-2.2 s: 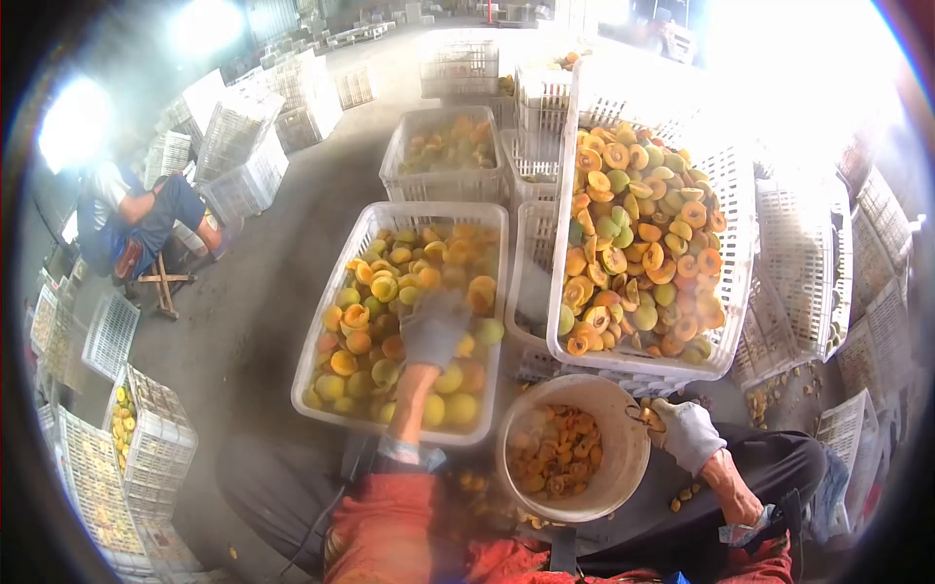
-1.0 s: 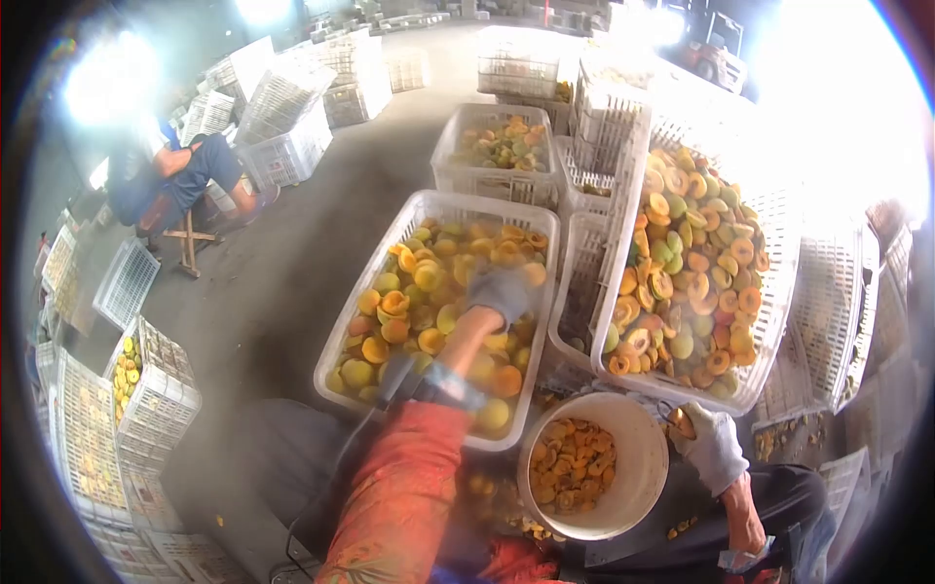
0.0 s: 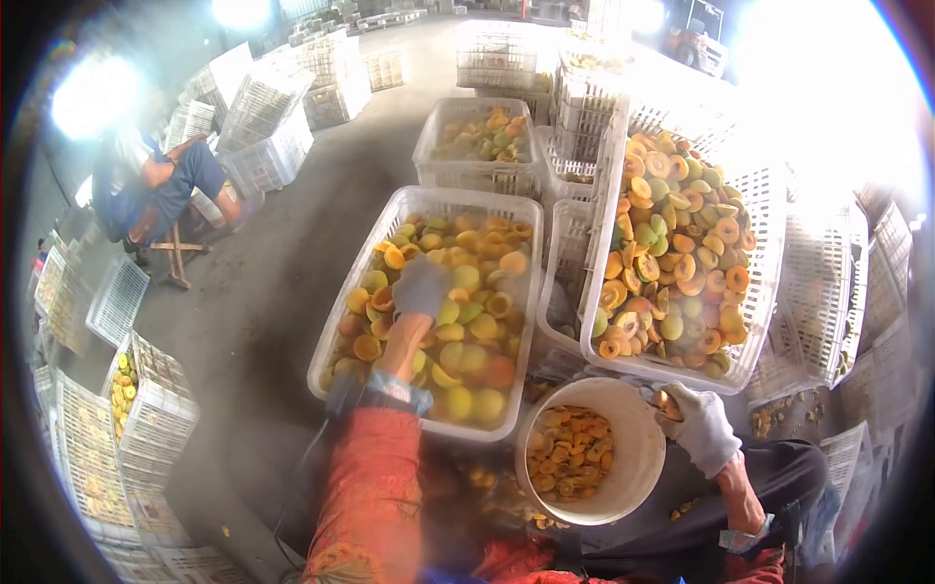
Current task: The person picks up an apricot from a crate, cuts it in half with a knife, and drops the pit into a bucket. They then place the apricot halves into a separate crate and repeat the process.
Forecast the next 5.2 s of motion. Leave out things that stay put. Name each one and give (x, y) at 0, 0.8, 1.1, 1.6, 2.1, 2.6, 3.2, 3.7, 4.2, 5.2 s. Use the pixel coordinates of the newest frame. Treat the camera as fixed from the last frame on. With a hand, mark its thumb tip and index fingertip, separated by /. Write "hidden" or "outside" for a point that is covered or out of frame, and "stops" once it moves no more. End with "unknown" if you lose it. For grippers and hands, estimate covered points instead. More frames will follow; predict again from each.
wooden-handled pitting knife: (663, 403) (665, 409) (672, 404) (675, 410) (670, 402) (667, 400) (691, 306) (702, 317) (683, 400) (653, 423)
apricot half: hidden hidden hidden hidden hidden hidden hidden (694, 316) (662, 377) (646, 401)
left hand: (447, 273)/(436, 275) (453, 269)/(455, 257) (399, 298)/(389, 288) (373, 257)/(368, 268) (441, 246)/(422, 238) (384, 248)/(372, 252) (376, 230)/(363, 225) (640, 324)/(663, 338) (649, 331)/(679, 348) (641, 345)/(655, 378)
right hand: (662, 421)/(665, 400) (660, 419)/(665, 402) (672, 411)/(674, 396) (669, 420)/(675, 400) (667, 412)/(670, 391) (668, 412)/(669, 388) (692, 323)/(699, 312) (698, 320)/(705, 320) (681, 418)/(693, 401) (642, 446)/(657, 425)

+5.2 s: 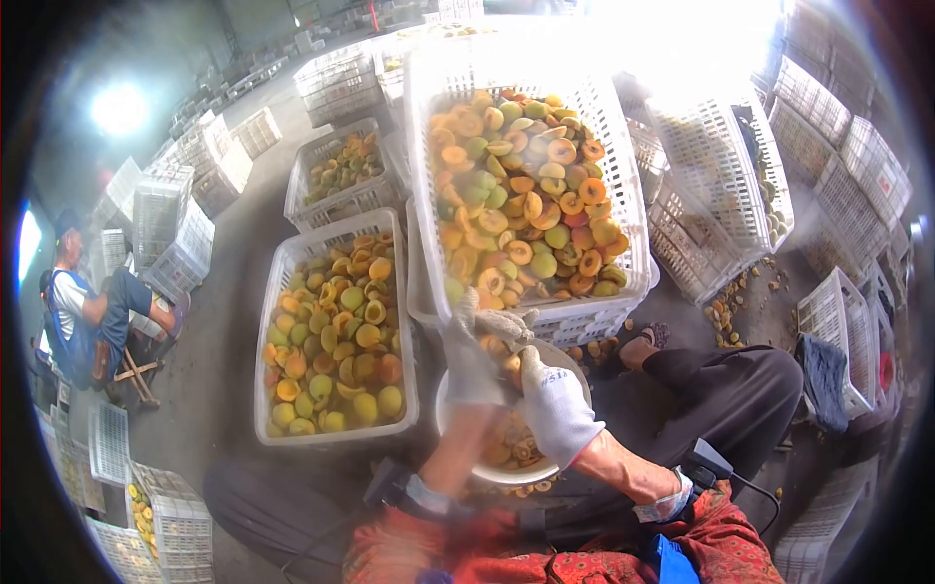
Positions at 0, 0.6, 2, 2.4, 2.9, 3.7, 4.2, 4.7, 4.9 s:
wooden-handled pitting knife: (514, 365) (521, 384) (509, 318) (523, 330) (514, 335) (508, 347) (512, 353) (522, 368) (526, 374)
apricot half: (495, 347) (506, 365) hidden hidden hidden hidden hidden hidden hidden
apricot half: hidden hidden (497, 306) (484, 324) (479, 329) (474, 329) (483, 336) (493, 349) (501, 355)
left hand: (464, 298)/(495, 323) (478, 309)/(493, 344) (467, 290)/(504, 282) (455, 286)/(486, 286) (449, 284)/(488, 288) (439, 286)/(484, 294) (445, 295)/(485, 320) (469, 295)/(505, 332) (482, 302)/(518, 343)
right hand: (512, 391)/(521, 366) (514, 412)/(511, 392) (511, 323)/(507, 294) (531, 350)/(532, 326) (523, 363)/(522, 327) (511, 377)/(514, 343) (520, 387)/(522, 360) (524, 392)/(530, 372) (522, 405)/(528, 389)

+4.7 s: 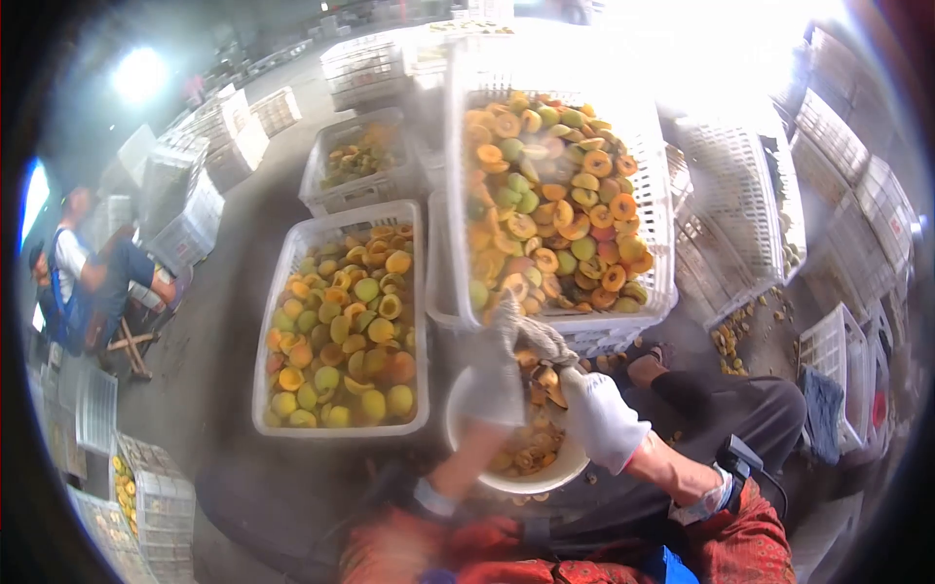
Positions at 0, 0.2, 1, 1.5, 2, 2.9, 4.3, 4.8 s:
wooden-handled pitting knife: (548, 380) (551, 386) (562, 432) (554, 250) (509, 253) (547, 329) (521, 357) (528, 380)
apricot half: (526, 359) (534, 366) (407, 295) hidden hidden hidden hidden hidden
apricot half: hidden hidden hidden hidden hidden (511, 314) (500, 341) (515, 365)
left hand: (506, 302)/(539, 343) (519, 310)/(551, 355) (455, 296)/(430, 284) (414, 287)/(434, 278) (461, 294)/(475, 293) (492, 262)/(525, 276) (477, 291)/(505, 321) (494, 291)/(517, 345)
right hand: (547, 404)/(555, 384) (544, 417)/(551, 402) (579, 437)/(575, 429) (551, 255)/(558, 249) (521, 265)/(520, 255) (534, 363)/(532, 366) (538, 386)/(532, 349) (527, 388)/(532, 369)

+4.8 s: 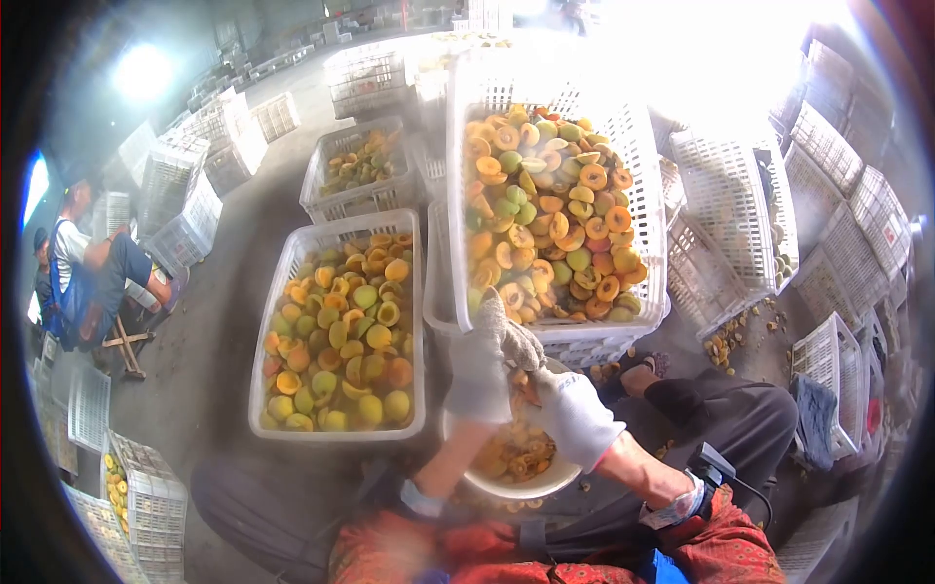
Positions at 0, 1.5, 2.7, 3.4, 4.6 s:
wooden-handled pitting knife: (524, 385) (560, 314) (537, 344) (514, 362) (543, 423)
apricot half: hidden hidden (494, 328) (493, 345) (470, 348)
left hand: (494, 298)/(515, 350) (424, 297)/(439, 289) (466, 289)/(498, 288) (456, 292)/(508, 312) (459, 321)/(463, 319)
right hand: (524, 393)/(528, 375) (556, 332)/(562, 329) (542, 367)/(547, 338) (506, 382)/(522, 362) (565, 432)/(562, 427)

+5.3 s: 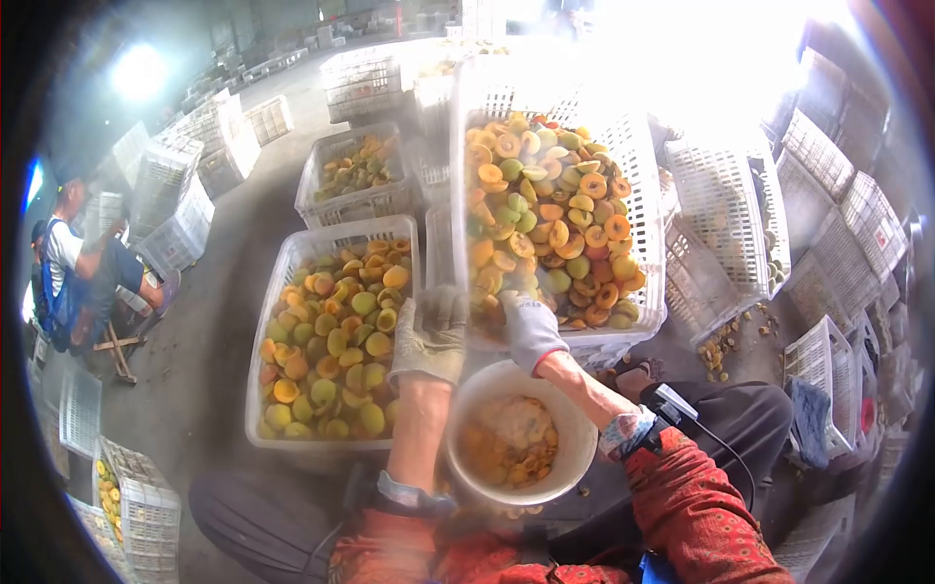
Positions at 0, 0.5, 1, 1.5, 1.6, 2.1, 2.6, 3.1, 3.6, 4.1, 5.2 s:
wooden-handled pitting knife: (508, 296) (531, 314) (561, 337) (553, 361) (548, 361) (540, 372) (545, 388) (547, 396) (573, 314) (567, 262) (516, 341)
apricot half: hidden hidden (551, 326) (532, 347) (529, 348) (526, 357) (535, 364) hidden hidden hidden hidden
left hand: (408, 303)/(427, 293) (438, 321)/(452, 310) (518, 333)/(531, 329) (497, 311)/(523, 310) (494, 313)/(520, 312) (498, 315)/(525, 321) (515, 314)/(541, 334) (532, 366)/(526, 348) (339, 298)/(378, 281) (466, 309)/(483, 305) (466, 290)/(502, 300)
right hand: (496, 322)/(506, 309) (509, 309)/(511, 291) (566, 346)/(564, 325) (561, 385)/(563, 350) (557, 387)/(558, 354) (545, 393)/(551, 372) (537, 411)/(530, 395) (538, 438)/(542, 427) (573, 337)/(577, 327) (544, 278)/(548, 280) (520, 366)/(522, 332)

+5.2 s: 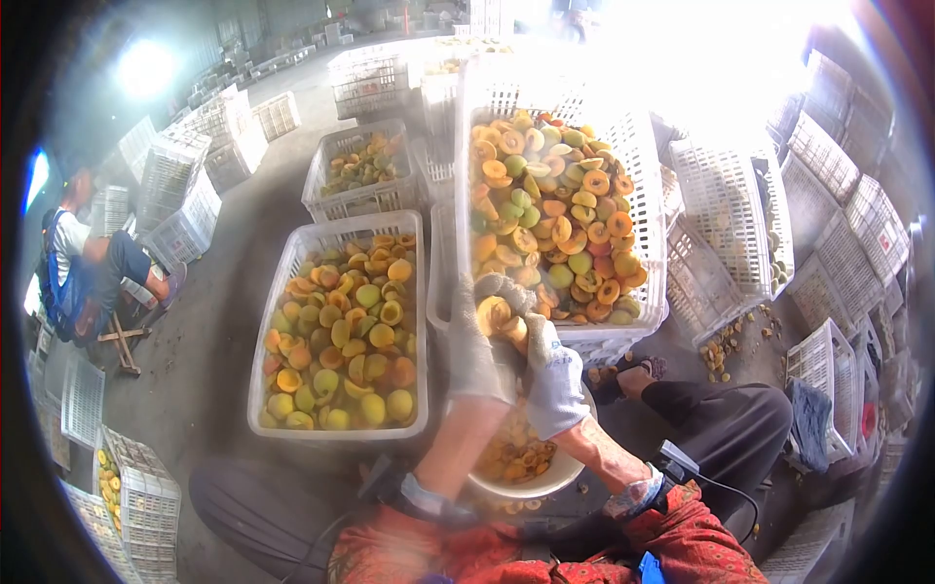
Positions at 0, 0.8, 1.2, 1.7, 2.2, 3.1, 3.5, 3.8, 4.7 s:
wooden-handled pitting knife: (516, 331) (507, 337) (523, 353) (537, 380) (538, 387) (514, 300) (512, 296) (530, 315) hidden
apricot half: (494, 314) (489, 323) (503, 334) (514, 360) hidden hidden hidden hidden hidden
left hand: (467, 280)/(502, 290) (466, 288)/(497, 298) (487, 298)/(510, 306) (490, 307)/(510, 335) (505, 324)/(526, 349) (409, 297)/(437, 285) (438, 300)/(456, 298) (441, 306)/(456, 303) (439, 309)/(453, 303)
right hand: (519, 357)/(521, 322) (518, 371)/(521, 335) (533, 381)/(532, 351) (535, 404)/(540, 392) (538, 424)/(544, 405) (520, 316)/(521, 307) (521, 313)/(514, 304) (536, 333)/(534, 314) (513, 307)/(517, 305)

